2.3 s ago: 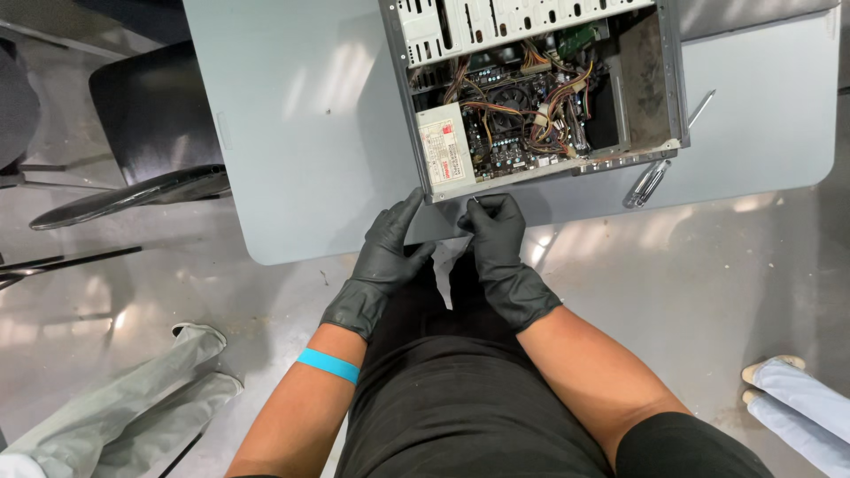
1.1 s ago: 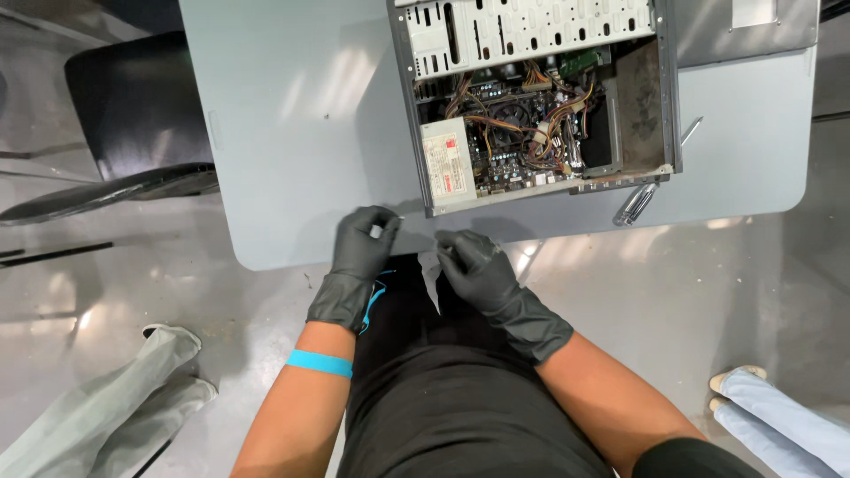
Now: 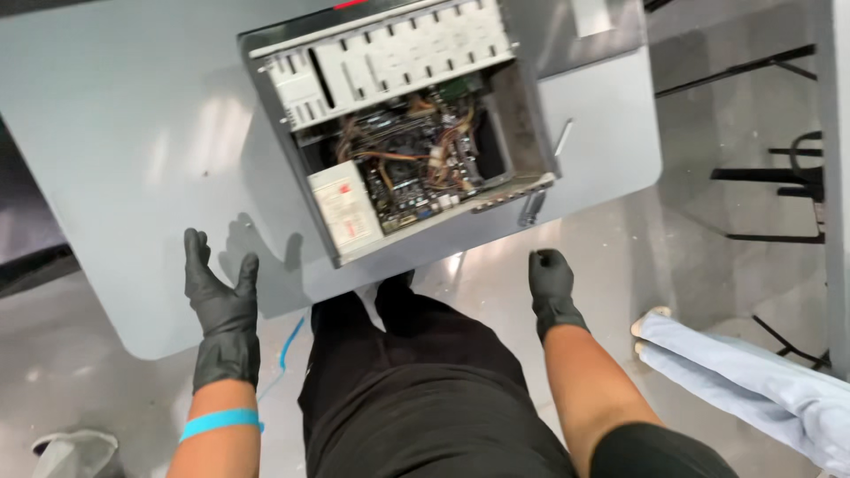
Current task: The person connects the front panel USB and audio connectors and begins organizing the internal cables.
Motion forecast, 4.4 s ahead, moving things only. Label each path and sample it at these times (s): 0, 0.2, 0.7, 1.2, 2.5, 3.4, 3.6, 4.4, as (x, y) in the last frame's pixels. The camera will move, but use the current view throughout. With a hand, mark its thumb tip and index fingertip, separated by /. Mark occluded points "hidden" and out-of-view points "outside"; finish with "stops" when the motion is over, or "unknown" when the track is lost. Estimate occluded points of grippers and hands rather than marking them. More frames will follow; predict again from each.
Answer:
long screwdriver with clear and black handle: (543, 189) (543, 189) (564, 202) (526, 262) (382, 322) stops
left hand: (257, 264)/(188, 239) (337, 270)/(281, 227) (506, 438)/(477, 446) (420, 403)/(405, 405) (366, 294)/(371, 284) (365, 290)/(367, 294) stops
right hand: (533, 257)/(539, 257) (545, 215)/(563, 222) (549, 230)/(558, 229) (527, 294)/(533, 291) (374, 353)/(382, 347) (370, 357)/(382, 349) (379, 354)/(392, 347) (371, 357)/(383, 350)

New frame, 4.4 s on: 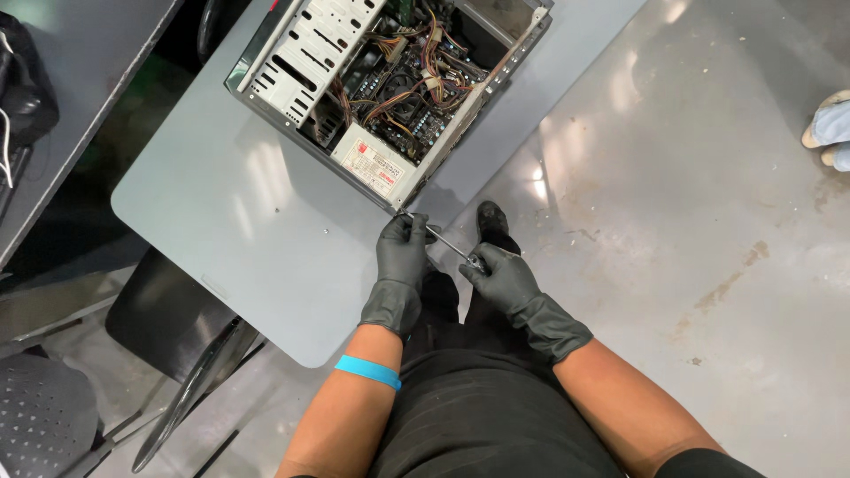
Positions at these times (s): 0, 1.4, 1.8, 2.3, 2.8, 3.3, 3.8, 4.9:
left hand: (424, 223)/(429, 229) (390, 193)/(413, 168) (399, 189)/(418, 171) (391, 239)/(412, 167) (380, 213)/(376, 135) stops
right hand: (463, 278)/(471, 267) (473, 277)/(486, 267) (510, 241)/(486, 280) (483, 260)/(486, 254) (481, 272)/(495, 260) (490, 260)/(486, 279) (503, 249)/(486, 307) (472, 275)/(500, 266)

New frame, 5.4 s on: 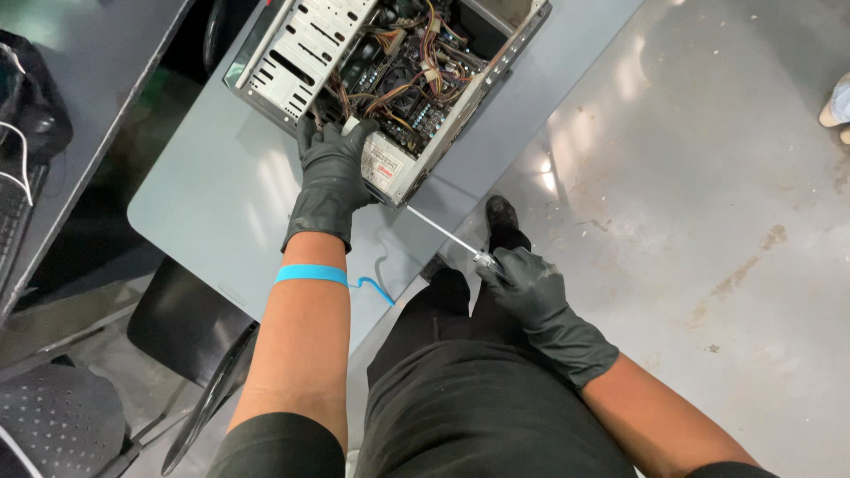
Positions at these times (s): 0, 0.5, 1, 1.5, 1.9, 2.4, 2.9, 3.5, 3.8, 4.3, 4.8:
right hand: (480, 277)/(494, 259) (486, 263)/(488, 282) (501, 257)/(485, 288) (503, 244)/(485, 282) (480, 270)/(497, 253) (484, 266)/(495, 254) (481, 272)/(491, 255) (479, 274)/(494, 258) (480, 260)/(475, 290) (476, 265)/(477, 285) (475, 265)/(472, 285)

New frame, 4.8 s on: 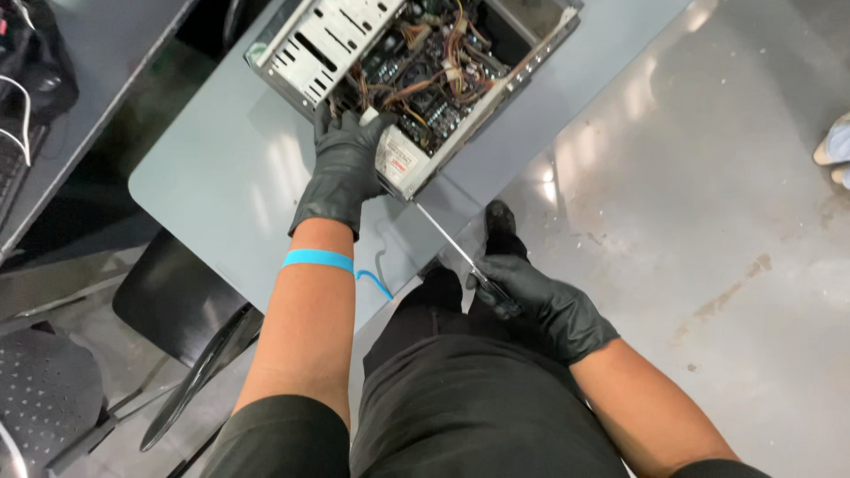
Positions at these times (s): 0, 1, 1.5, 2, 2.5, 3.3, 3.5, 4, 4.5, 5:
right hand: (478, 267)/(473, 286) (490, 251)/(494, 295) (478, 274)/(485, 308) (475, 279)/(487, 265) (482, 274)/(458, 304) (477, 283)/(471, 289) (478, 279)/(471, 291) (479, 280)/(479, 266) stops

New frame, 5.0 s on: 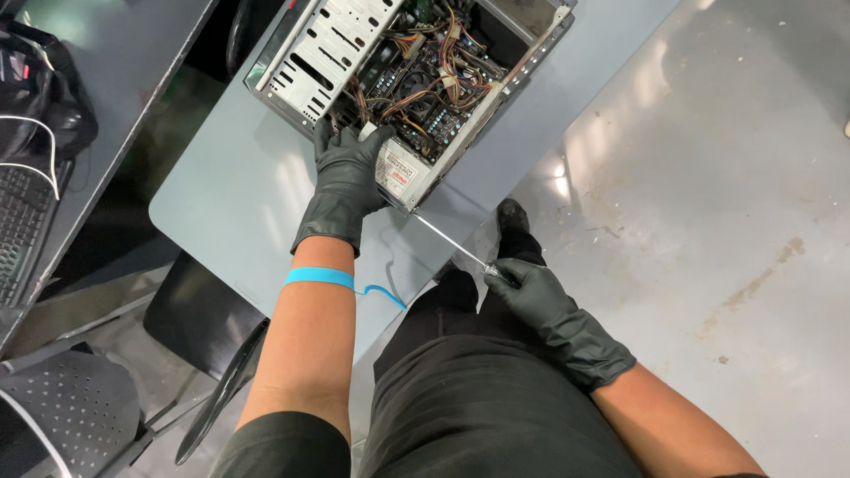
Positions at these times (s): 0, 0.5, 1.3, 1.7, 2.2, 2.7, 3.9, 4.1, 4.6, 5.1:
right hand: (485, 286)/(485, 273) (487, 285)/(487, 271) (488, 288)/(506, 278) (488, 290)/(503, 278) (486, 284)/(497, 284) (491, 286)/(505, 268) (498, 268)/(499, 288) (498, 270)/(499, 296) (507, 263)/(492, 293) (500, 259)/(509, 311)

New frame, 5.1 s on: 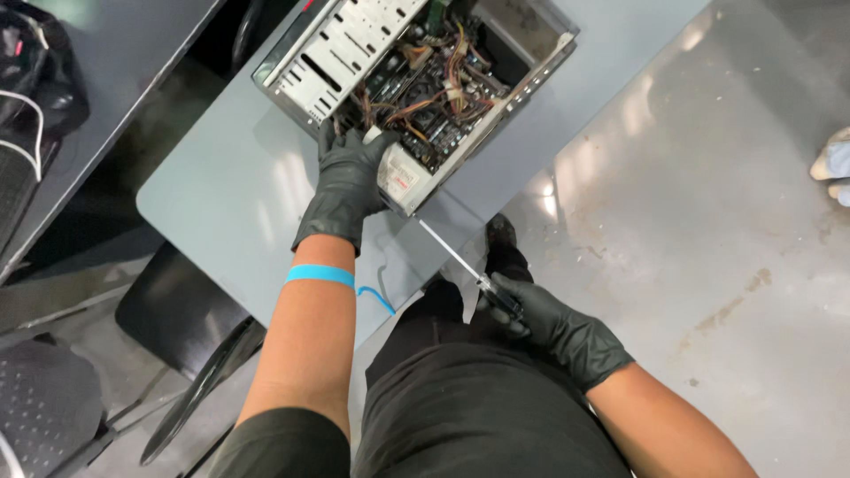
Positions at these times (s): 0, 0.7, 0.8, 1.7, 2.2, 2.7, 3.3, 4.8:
long screwdriver with clear and black handle: (473, 274) (470, 262) (467, 263) (466, 268) (466, 268) (466, 270) (467, 270) (446, 261)
left hand: (400, 207)/(400, 137) (396, 211)/(401, 140) (398, 210)/(402, 139) (397, 210)/(401, 141) (398, 206)/(403, 141) (399, 210)/(404, 139) (400, 211)/(403, 139) (442, 263)/(432, 246)
right hand: (494, 268)/(501, 320) (481, 294)/(497, 288) (480, 287)/(484, 287) (475, 300)/(495, 311) (478, 293)/(487, 306) (472, 285)/(475, 310) (463, 300)/(478, 287) (449, 279)/(455, 271)

